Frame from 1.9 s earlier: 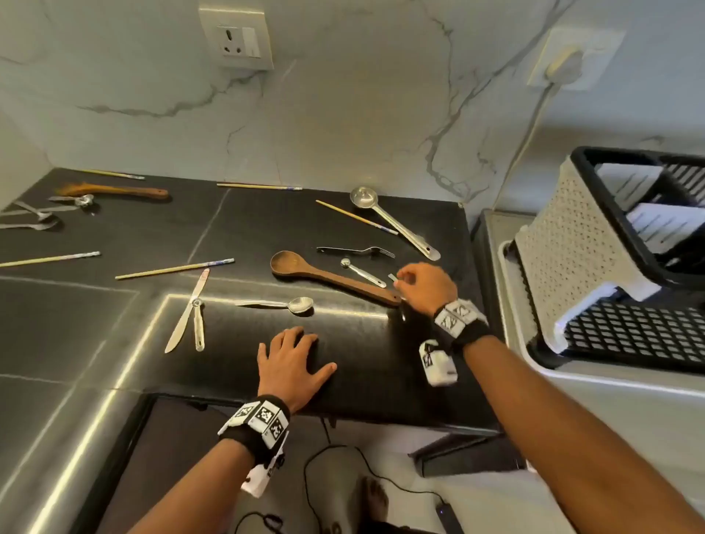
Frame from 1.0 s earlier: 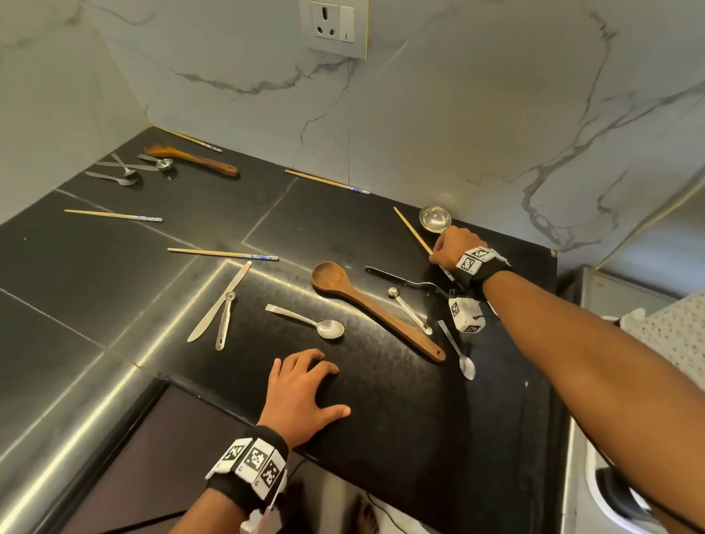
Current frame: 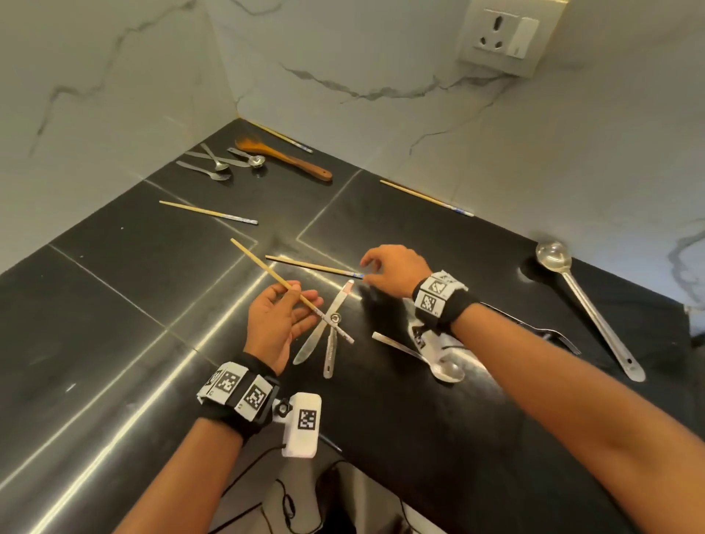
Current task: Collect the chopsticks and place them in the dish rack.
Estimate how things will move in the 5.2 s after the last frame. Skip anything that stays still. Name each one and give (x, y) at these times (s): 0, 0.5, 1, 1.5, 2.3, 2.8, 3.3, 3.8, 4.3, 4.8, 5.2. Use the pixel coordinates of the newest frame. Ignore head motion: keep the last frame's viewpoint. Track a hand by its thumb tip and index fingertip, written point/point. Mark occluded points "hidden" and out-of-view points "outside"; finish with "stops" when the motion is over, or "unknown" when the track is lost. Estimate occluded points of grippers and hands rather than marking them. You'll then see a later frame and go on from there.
wooden chopstick with blue-patterned end: (292, 290) (284, 287) (320, 289) (317, 282) (292, 263) (223, 281) (182, 298) (239, 272) (237, 235) (232, 226) (257, 229)
wooden chopstick with blue-patterned end: (316, 266) (341, 251) (326, 262) (310, 280) (290, 265) (234, 284) (195, 302) (250, 277) (244, 244) (238, 236) (263, 238)
wooden chopstick with blue-patterned end: (427, 198) (427, 198) (427, 198) (427, 198) (326, 221) (228, 278) hidden hidden hidden hidden hidden
wooden chopstick with blue-patterned end: (208, 212) (208, 212) (208, 212) (208, 212) (208, 212) (208, 212) (208, 222) (247, 273) hidden hidden hidden
wooden chopstick with blue-patterned end: (279, 135) (279, 135) (279, 135) (279, 135) (279, 135) (279, 135) (279, 135) (279, 135) (281, 136) (309, 161) (333, 177)
left hand: (296, 284)/(298, 284) (292, 283)/(295, 283) (322, 285)/(332, 283) (318, 279)/(320, 274) (295, 262)/(300, 259) (234, 275)/(237, 274) (191, 285)/(196, 290) (248, 263)/(252, 263) (243, 232)/(247, 233) (238, 224)/(242, 223) (264, 227)/(266, 226)
right hand: (362, 280)/(362, 269) (372, 265)/(373, 269) (377, 280)/(375, 276) (404, 247)/(400, 231) (363, 247)/(356, 244) (269, 246)/(270, 246) (246, 232)/(250, 228) (284, 282)/(287, 282) (311, 161)/(306, 161) (350, 176)/(354, 178) (360, 191)/(361, 185)

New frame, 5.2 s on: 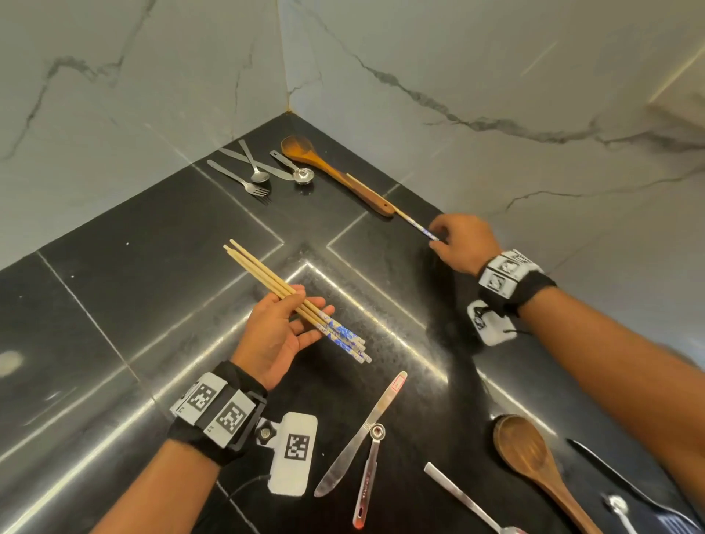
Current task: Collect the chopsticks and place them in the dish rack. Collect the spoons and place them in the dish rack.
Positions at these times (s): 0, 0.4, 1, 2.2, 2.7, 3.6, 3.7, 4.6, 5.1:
wooden chopstick with blue-patterned end: (295, 304) (273, 320) (269, 333) outside hidden hidden hidden hidden hidden
wooden chopstick with blue-patterned end: (298, 295) (276, 310) hidden hidden hidden hidden hidden hidden hidden
wooden chopstick with blue-patterned end: (393, 207) (409, 222) (273, 310) hidden hidden hidden hidden hidden hidden
left hand: (304, 292)/(307, 291) (280, 307)/(284, 305) (284, 321)/(290, 314) (463, 526)/(471, 523) unknown
right hand: (430, 243)/(431, 233) (423, 248)/(428, 246) (313, 364)/(304, 352) (655, 481)/(640, 469) unknown

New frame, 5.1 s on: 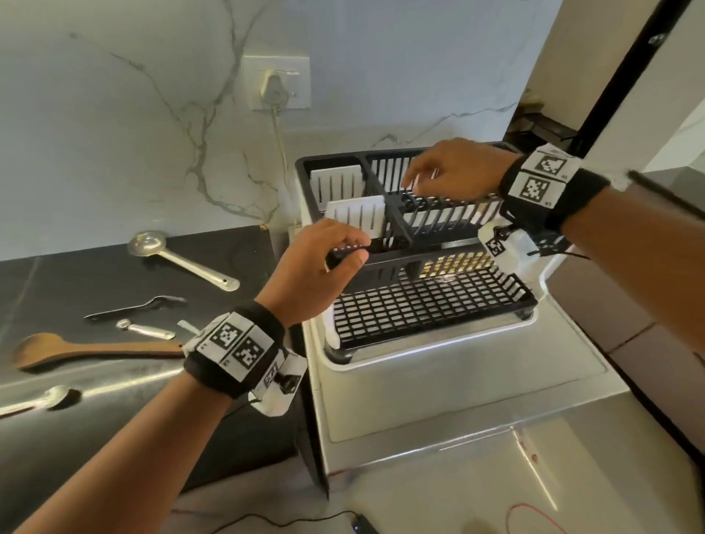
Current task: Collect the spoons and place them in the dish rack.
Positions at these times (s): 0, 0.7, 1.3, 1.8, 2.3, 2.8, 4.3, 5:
steel spoon: (31, 404) (31, 404) (34, 411) (109, 392) (96, 390) (34, 393) outside outside
small steel spoon: (189, 328) (189, 328) (189, 328) (194, 331) (199, 334) (104, 365) hidden hidden
left hand: (361, 252)/(366, 245) (28, 481)/(18, 451) (5, 446)/(10, 413) (100, 383)/(117, 380) (85, 391)/(97, 382) (29, 397)/(30, 381) outside outside
right hand: (412, 188)/(402, 187) (126, 358)/(131, 355) (47, 396)/(58, 392) (109, 339)/(116, 336) (202, 350)/(207, 340) (108, 350)/(96, 351) outside outside

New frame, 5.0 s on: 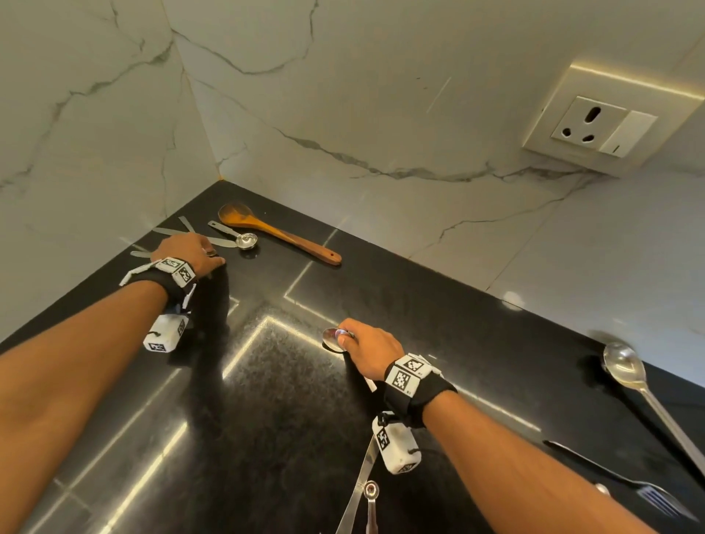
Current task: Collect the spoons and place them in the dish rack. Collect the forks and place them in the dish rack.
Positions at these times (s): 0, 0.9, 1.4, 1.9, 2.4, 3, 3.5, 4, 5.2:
steel spoon: (350, 357) (361, 359) (426, 441) outside outside hidden hidden hidden hidden
small steel spoon: (191, 229) (252, 336) (403, 455) hidden hidden hidden hidden hidden hidden
left hand: (222, 257)/(210, 254) (227, 331)/(227, 316) (416, 461)/(410, 439) (529, 524)/(518, 509) outside unknown
right hand: (341, 333)/(341, 341) (360, 338)/(352, 341) (434, 432)/(421, 434) (544, 525)/(517, 519) outside unknown

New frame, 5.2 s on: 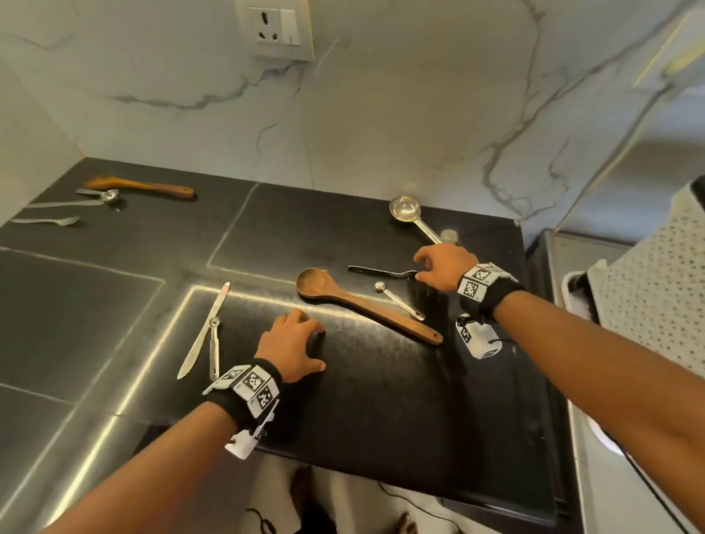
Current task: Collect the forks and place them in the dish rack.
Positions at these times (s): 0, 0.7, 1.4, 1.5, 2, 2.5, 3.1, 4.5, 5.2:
steel fork: (391, 273) (376, 187) (211, 251) (211, 246) (215, 240) (215, 240) (226, 249) (434, 233) outside
steel fork: (47, 221) (47, 221) (47, 221) (47, 221) (43, 216) (71, 220) (93, 222) (429, 229) hidden
left hand: (326, 366)/(323, 330) (284, 339)/(282, 322) (135, 311)/(134, 307) (129, 295)/(129, 291) (85, 222)/(71, 214) (88, 235)/(79, 239) (70, 217)/(72, 212) (442, 221)/(435, 236) outside
right hand: (417, 277)/(415, 263) (354, 188)/(356, 187) (196, 252)/(203, 255) (196, 246)/(204, 251) (198, 237)/(205, 245) (197, 236)/(204, 243) (203, 233)/(203, 244) (452, 242)/(439, 226) outside

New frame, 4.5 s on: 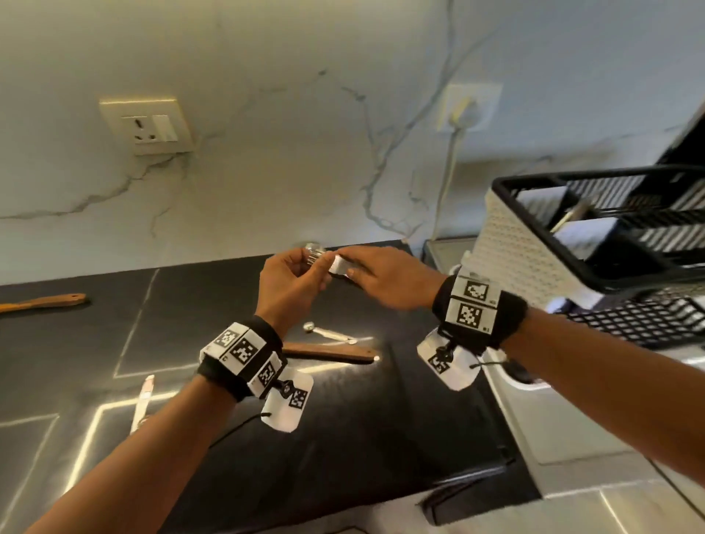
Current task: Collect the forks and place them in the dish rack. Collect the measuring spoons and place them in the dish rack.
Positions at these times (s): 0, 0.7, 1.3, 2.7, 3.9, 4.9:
steel fork: (336, 263) (595, 190) hidden hidden hidden hidden
small steel measuring spoon: (329, 334) (329, 334) (329, 334) (329, 334) (224, 400) (155, 381)
small steel measuring spoon: (151, 445) (151, 445) (151, 445) (151, 445) (154, 438) (146, 389)
left hand: (338, 252)/(337, 265) (569, 238)/(528, 203) (566, 256)/(544, 216) (252, 428)/(235, 391) (160, 452)/(152, 450) (123, 396)/(122, 389)
right hand: (350, 265)/(338, 256) (604, 185)/(594, 187) (557, 225)/(547, 226) (315, 321)/(312, 309) (198, 377)/(187, 374) (138, 355)/(132, 358)

